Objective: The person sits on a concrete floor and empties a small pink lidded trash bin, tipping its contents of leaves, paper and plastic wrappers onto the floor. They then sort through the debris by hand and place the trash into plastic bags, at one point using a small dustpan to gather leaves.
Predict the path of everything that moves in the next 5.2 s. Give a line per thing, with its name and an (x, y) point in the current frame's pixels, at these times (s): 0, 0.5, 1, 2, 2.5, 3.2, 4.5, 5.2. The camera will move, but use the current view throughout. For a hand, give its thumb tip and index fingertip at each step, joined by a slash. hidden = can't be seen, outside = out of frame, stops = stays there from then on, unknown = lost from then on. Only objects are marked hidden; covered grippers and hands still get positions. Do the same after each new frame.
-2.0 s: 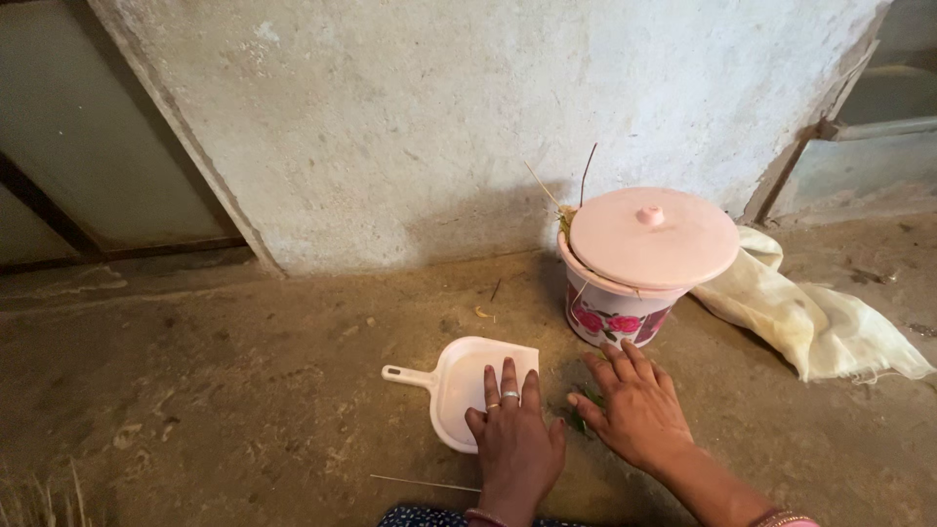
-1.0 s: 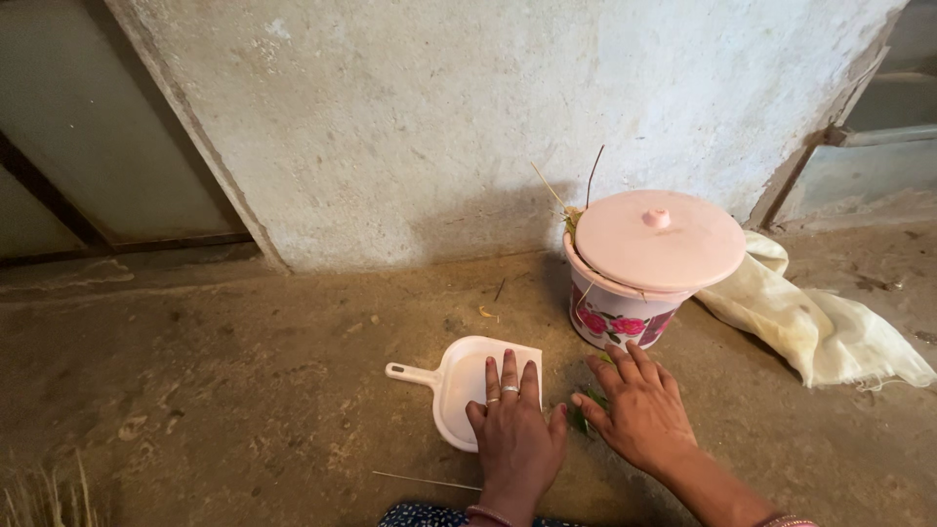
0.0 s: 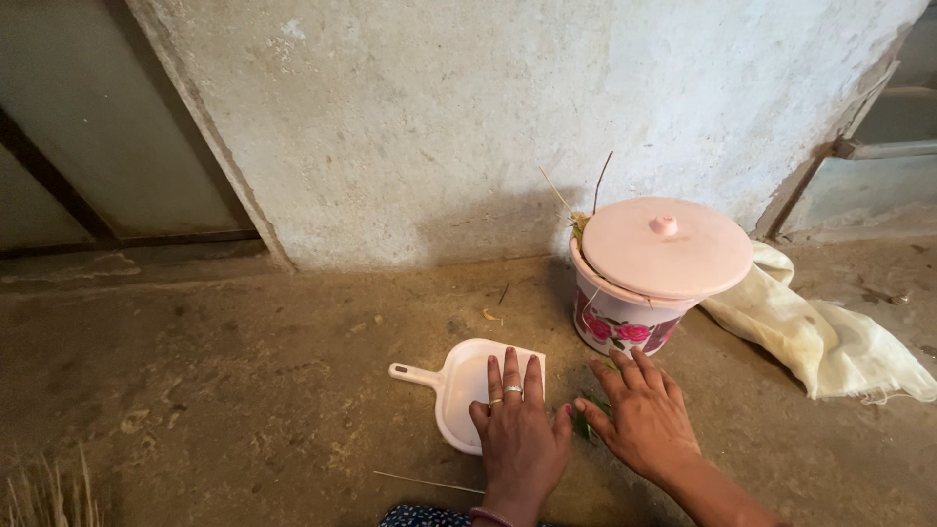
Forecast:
pale pink dustpan: (480, 389) (480, 389) (480, 389) (480, 389) (480, 389) (480, 389) (489, 395) (534, 397)
left hand: (565, 409)/(530, 356) (566, 408)/(529, 355) (565, 408)/(529, 361) (566, 408)/(532, 364) (565, 408)/(531, 362) (553, 407)/(519, 361) (457, 423)/(427, 404) (504, 418)/(500, 398)
right hand: (580, 405)/(595, 357) (580, 404)/(593, 349) (581, 401)/(597, 347) (582, 402)/(595, 348) (580, 401)/(595, 348) (580, 403)/(596, 349) (600, 406)/(620, 354) (598, 418)/(603, 391)

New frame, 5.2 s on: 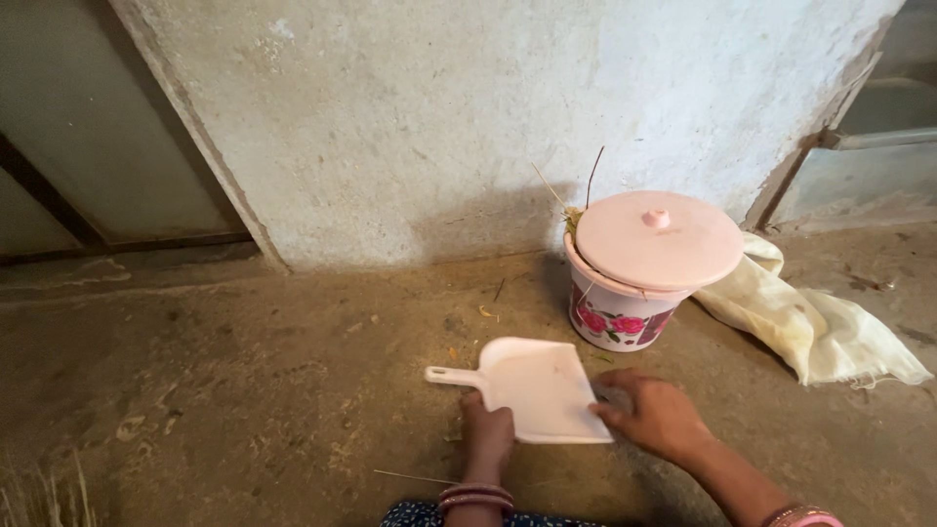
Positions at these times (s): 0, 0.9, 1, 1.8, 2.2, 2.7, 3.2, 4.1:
pale pink dustpan: (533, 389) (805, 422) (817, 419) (844, 432) (871, 411) stops
round pink bin lid: (659, 239) (659, 239) (659, 239) (659, 239) (659, 239) (657, 240) (658, 240) (793, 300)
left hand: (503, 411)/(499, 392) (561, 403)/(560, 397) (560, 405)/(558, 398) (533, 393)/(522, 377) (535, 361)/(519, 334) (531, 334)/(509, 291) (529, 341)/(505, 298) (537, 362)/(516, 315)
right hand: (596, 409)/(601, 382) (726, 429)/(732, 413) (741, 423)/(749, 406) (766, 421)/(769, 417) (730, 301)/(739, 297) (674, 224)/(673, 213) (659, 230)/(657, 210) (814, 292)/(818, 272)

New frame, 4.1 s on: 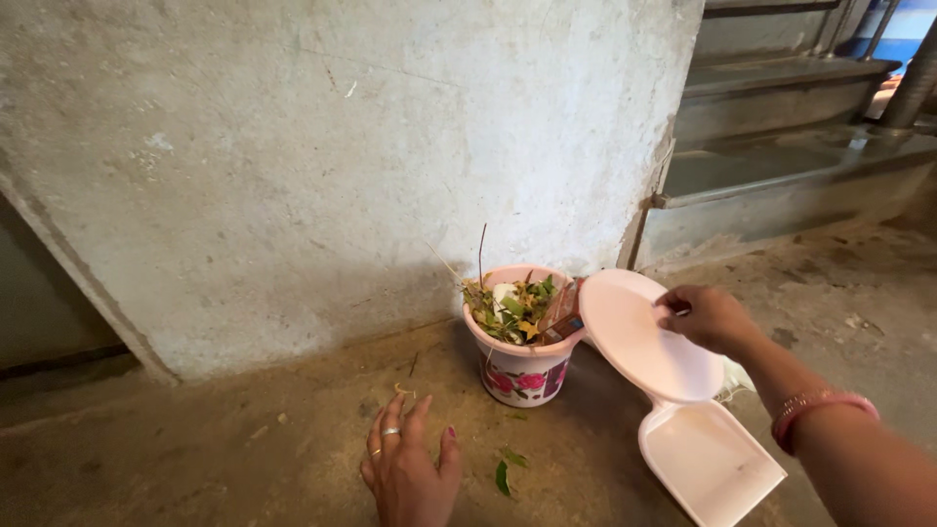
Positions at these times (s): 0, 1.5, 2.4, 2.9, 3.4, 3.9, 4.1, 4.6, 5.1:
round pink bin lid: (649, 334) (649, 436) (638, 415) stops
pink floral trash bin: (523, 346) (523, 346) (520, 341) (513, 358) (510, 355) (506, 357) (505, 356) (497, 360) (489, 357)
red cardboard carton: (565, 312) (565, 312) (572, 319) (567, 327) (566, 324) (566, 325) (566, 323) (557, 326) (546, 322)
bunch of leaves and twigs: (511, 309) (511, 309) (509, 316) (503, 336) (499, 332) (496, 334) (494, 333) (484, 337) (473, 333)
white tube with blue cap: (504, 294) (504, 294) (500, 304) (489, 327) (488, 324) (488, 326) (487, 325) (478, 329) (471, 324)
left hand: (449, 435)/(423, 392) (421, 454)/(398, 414) (403, 431)/(386, 406) (399, 427)/(381, 406) (397, 428)/(379, 405) (392, 426)/(376, 406) (388, 422)/(373, 407) (386, 426)/(372, 413) (394, 423)/(376, 407)
right hand: (665, 323)/(665, 306) (618, 393)/(627, 378) (587, 343)/(584, 342) (590, 348)/(583, 348) (575, 345)/(581, 326) (579, 347)/(586, 324) (583, 345)/(581, 333) (577, 347)/(577, 350) (571, 343)/(567, 345)

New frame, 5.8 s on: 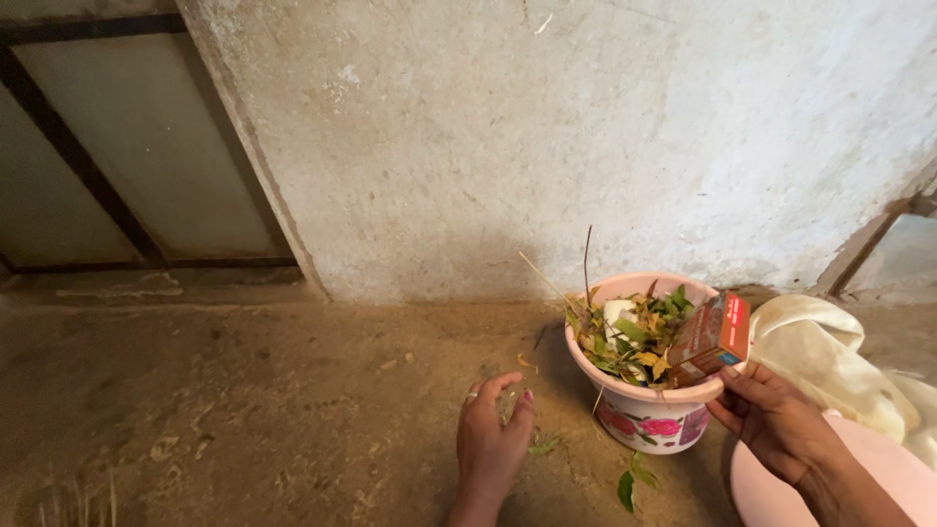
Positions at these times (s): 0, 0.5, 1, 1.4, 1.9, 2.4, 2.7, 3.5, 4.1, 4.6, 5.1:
pink floral trash bin: (650, 372) (674, 374) (674, 374) (674, 374) (674, 374) (674, 374) (674, 374) (660, 353) (690, 306) (675, 288) (683, 277)
red cardboard carton: (712, 338) (741, 346) (723, 315) (681, 238) (565, 335) (553, 356) stops
bunch of leaves and twigs: (630, 337) (662, 343) (662, 343) (662, 343) (662, 343) (662, 343) (662, 343) (631, 333) (588, 350) (549, 405) (549, 405)
white tube with blue cap: (618, 318) (645, 321) stops
left hand: (525, 399)/(514, 378) (525, 400)/(514, 384) (529, 395)/(517, 377) (521, 382)/(510, 367) (514, 378)/(505, 368) (514, 378)/(506, 366) (518, 382)/(507, 369) (522, 383)/(513, 370) (519, 381)/(511, 368) stops
right hand: (731, 369)/(726, 373) (742, 367)/(745, 378) (716, 320)/(752, 308) (715, 220)/(743, 216) (577, 310)/(595, 290) (787, 342)/(792, 331) (794, 384)/(786, 378) (742, 354)/(738, 353) (670, 361)/(692, 355) (668, 365)/(669, 343) (677, 362)/(678, 336)

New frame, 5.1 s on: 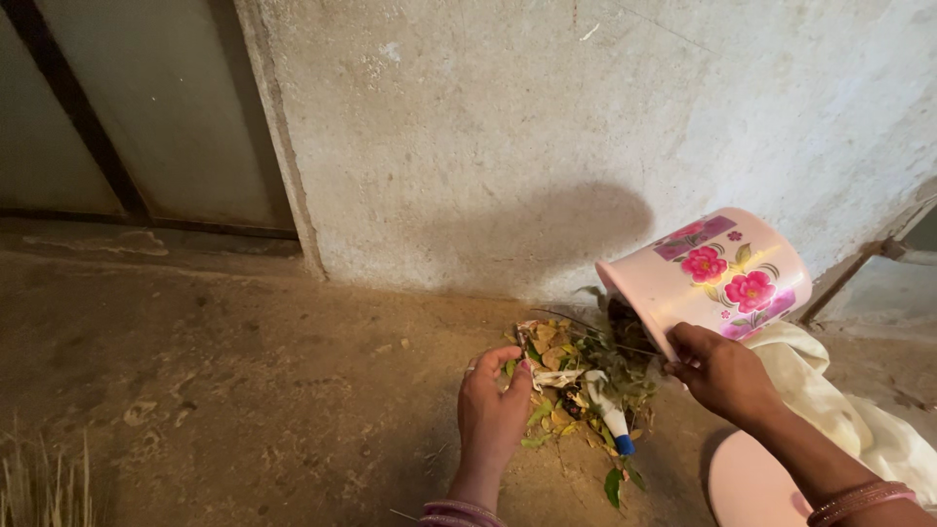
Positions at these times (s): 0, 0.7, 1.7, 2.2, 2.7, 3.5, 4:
pink floral trash bin: (707, 283) (729, 269) (698, 274) (604, 373) (554, 392) (567, 385) (690, 373)
left hand: (523, 366)/(516, 353) (523, 363)/(515, 354) (522, 364)/(515, 350) (511, 358)/(502, 334) (489, 362)/(484, 339) (474, 349)/(480, 333) (518, 372)/(513, 349)
right hand: (671, 366)/(674, 342) (689, 360)/(693, 343) (697, 348)/(698, 329) (681, 408)/(666, 383) (607, 440)/(595, 426) (617, 425)/(603, 416) (746, 390)/(731, 372)

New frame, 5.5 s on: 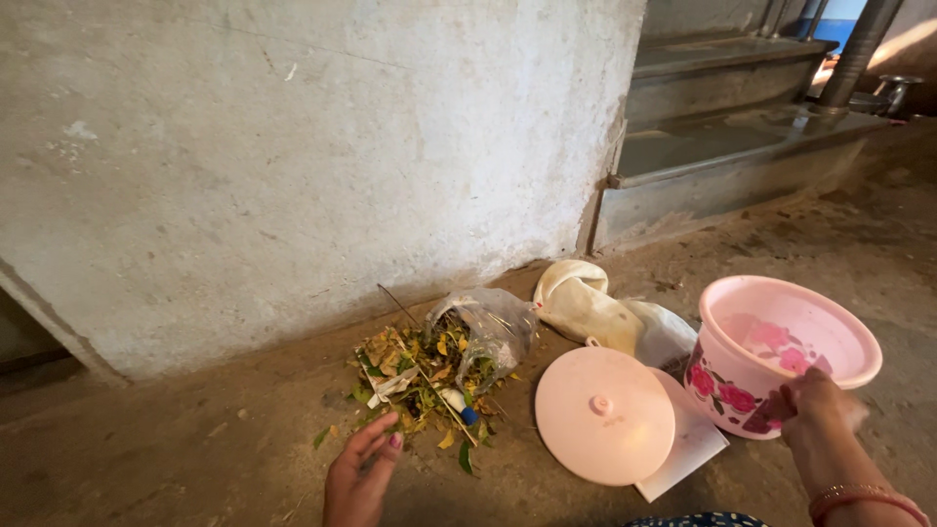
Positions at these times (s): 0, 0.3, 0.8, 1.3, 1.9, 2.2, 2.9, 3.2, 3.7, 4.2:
pink floral trash bin: (776, 359) (771, 359) (670, 373) stops
clear plastic bag: (486, 334) (486, 334) (486, 334) (486, 334) (486, 334) (486, 334) (460, 336) (467, 346) (473, 323) (453, 366)
left hand: (398, 438)/(392, 415) (393, 432)/(391, 418) (395, 434)/(389, 415) (392, 418)/(388, 412) (400, 417)/(395, 406) (402, 417)/(399, 408) (412, 416)/(409, 408) (412, 415)/(410, 408) (406, 425)/(405, 418) (429, 438)/(425, 421)
right hand: (809, 368)/(812, 378) (742, 361)/(743, 377) (598, 334)/(593, 340) (487, 412)/(481, 395) (475, 427)/(470, 415) (467, 418)/(480, 379) (464, 417)/(474, 382) (475, 431)/(484, 430) (523, 350)/(524, 346) (466, 411)/(442, 398)

